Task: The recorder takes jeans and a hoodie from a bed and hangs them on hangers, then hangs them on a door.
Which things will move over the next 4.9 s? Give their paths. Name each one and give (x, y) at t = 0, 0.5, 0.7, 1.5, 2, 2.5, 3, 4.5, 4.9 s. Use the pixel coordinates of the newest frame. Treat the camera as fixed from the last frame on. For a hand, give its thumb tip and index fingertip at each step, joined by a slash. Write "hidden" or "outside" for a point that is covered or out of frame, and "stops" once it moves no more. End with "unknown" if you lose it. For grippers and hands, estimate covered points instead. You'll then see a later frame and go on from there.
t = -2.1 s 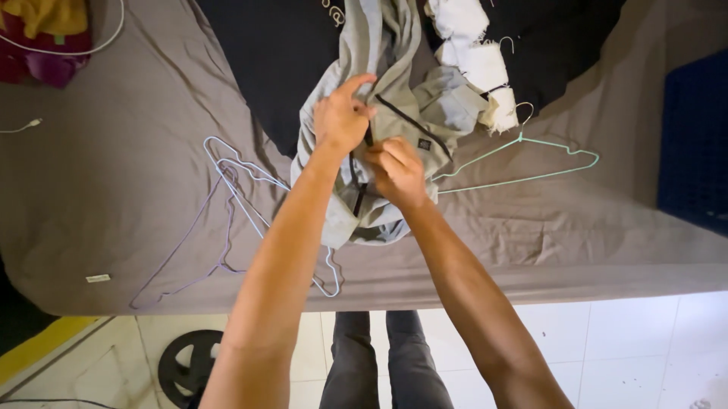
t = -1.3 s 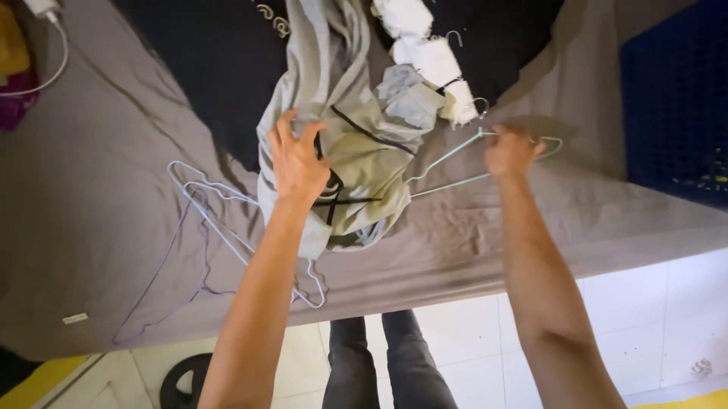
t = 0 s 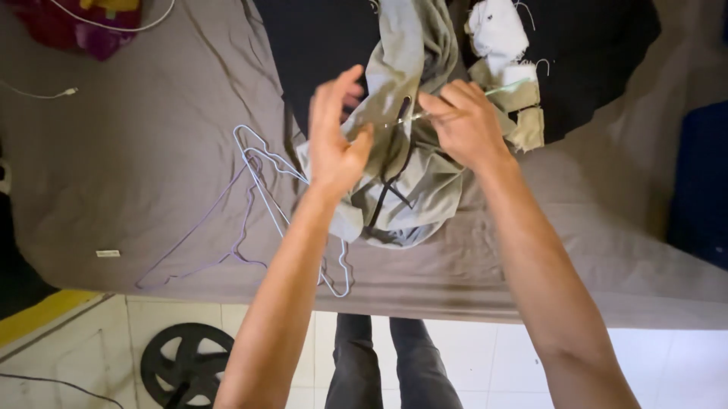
grey zip-up hoodie: (396, 159) (383, 141) (382, 144) (407, 152) (417, 150) stops
mint green wire hanger: (438, 114) (351, 94) (348, 98) (417, 127) (419, 138) (384, 125) (429, 109) (353, 116) (349, 123)
left hand: (376, 131)/(364, 69) (320, 125)/(317, 109) (314, 128)/(313, 108) (378, 140)/(371, 139) (379, 136)/(347, 163) (351, 127)/(337, 144) (400, 110)/(372, 123) (410, 127)/(410, 126) (423, 136)/(409, 123)
right hand: (428, 114)/(418, 98) (390, 135)/(392, 130) (364, 126)/(378, 117) (528, 106)/(529, 111) (531, 103)/(532, 107) (519, 118)/(522, 102) (531, 101)/(534, 85) (526, 124)/(534, 131) (479, 148)/(478, 130)

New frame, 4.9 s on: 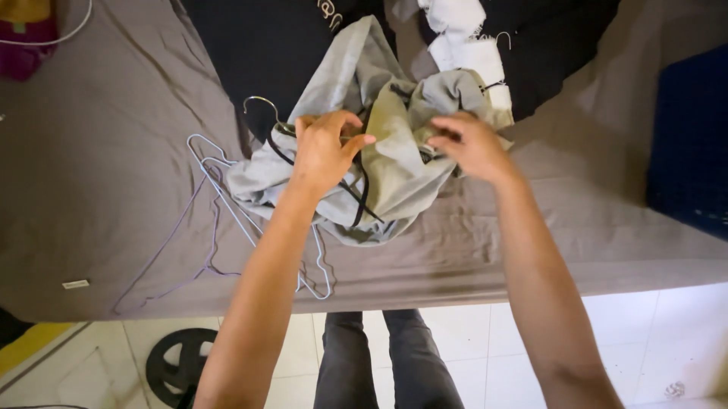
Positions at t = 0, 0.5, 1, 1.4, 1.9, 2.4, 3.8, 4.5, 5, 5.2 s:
grey zip-up hoodie: (373, 157) (376, 159) (363, 156) (361, 158) (363, 158) (349, 159) (350, 158) (355, 161) (365, 162) (357, 160)
mint green wire hanger: (291, 136) (330, 133) (368, 130) (388, 133) (395, 134) (397, 136) (381, 134) (381, 134) (387, 142) (384, 144)
left hand: (373, 141)/(358, 130) (379, 164)/(386, 165) (359, 181)/(350, 175) (303, 130)/(301, 122) (280, 138)/(264, 129) (180, 134)/(192, 157) (366, 220)/(358, 210) (369, 242)/(367, 226) (376, 243)/(366, 237) (381, 201)/(377, 187)
right hand: (435, 147)/(433, 129) (501, 105)/(496, 103) (395, 122)/(407, 86) (399, 91)/(389, 110) (414, 95)/(405, 114) (421, 96)/(412, 115) (385, 183)/(377, 175) (390, 144)/(394, 137) (420, 115)/(429, 105) (404, 119)/(406, 105)

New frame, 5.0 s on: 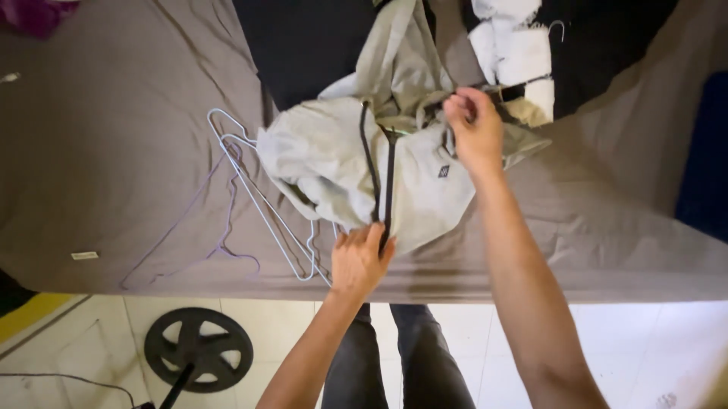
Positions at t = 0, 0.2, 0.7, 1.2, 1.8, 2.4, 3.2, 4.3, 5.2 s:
grey zip-up hoodie: (384, 153) (375, 151) (376, 166) (382, 150) (392, 144) (398, 141) (386, 156) (382, 165) (393, 169)
mint green wire hanger: (409, 134) (406, 136) (407, 159) (370, 108) (369, 99) (350, 86) (378, 121) (373, 144) (413, 110)
left hand: (393, 239)/(383, 232) (404, 196)/(401, 181) (414, 157)/(421, 143) (382, 84)/(385, 75) (383, 70)/(383, 59) (360, 55)/(359, 49) (401, 112)/(405, 99) (388, 138)/(393, 134) (393, 101)/(368, 57)
right hand: (445, 107)/(455, 96) (427, 110)/(430, 95) (422, 173)/(430, 132) (472, 123)/(468, 131) (473, 159)/(476, 158) (501, 175)/(508, 184) (483, 147)/(496, 143) (443, 156)/(441, 154) (470, 132)/(478, 127)

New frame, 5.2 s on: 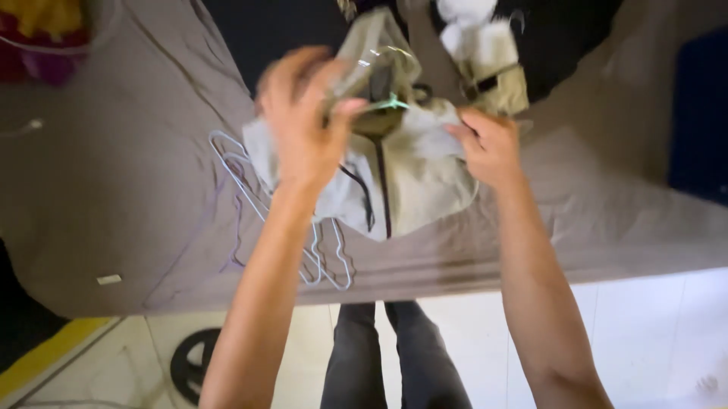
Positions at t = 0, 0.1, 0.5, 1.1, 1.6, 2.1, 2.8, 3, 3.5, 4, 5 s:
grey zip-up hoodie: (375, 165) (385, 159) (392, 148) (445, 374) outside hidden hidden outside hidden hidden hidden
mint green wire hanger: (391, 111) (420, 103) (459, 78) outside hidden hidden hidden hidden hidden hidden hidden
left hand: (362, 100)/(335, 64) (295, 87)/(268, 69) (293, 121)/(281, 114) unknown
right hand: (449, 127)/(456, 122) (468, 126)/(478, 125) (507, 112)/(507, 93) outside unknown

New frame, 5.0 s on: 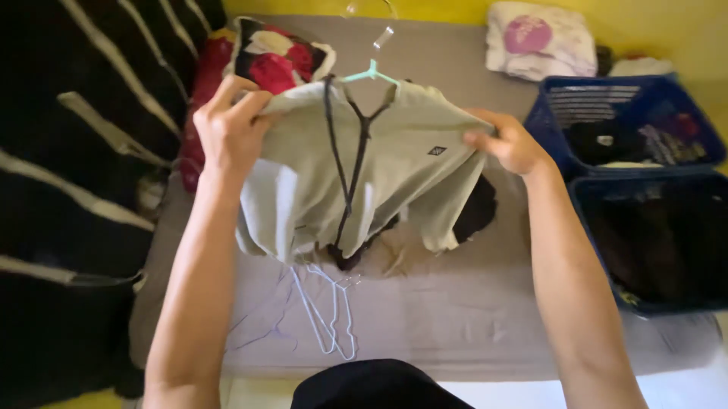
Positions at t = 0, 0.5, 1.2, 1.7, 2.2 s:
grey zip-up hoodie: (353, 170) (481, 202) outside outside outside
mint green wire hanger: (372, 89) (538, 120) outside hidden hidden
left hand: (279, 119)/(271, 102) (406, 122)/(402, 110) outside outside outside
right hand: (464, 145)/(462, 114) (652, 182)/(653, 191) outside unknown

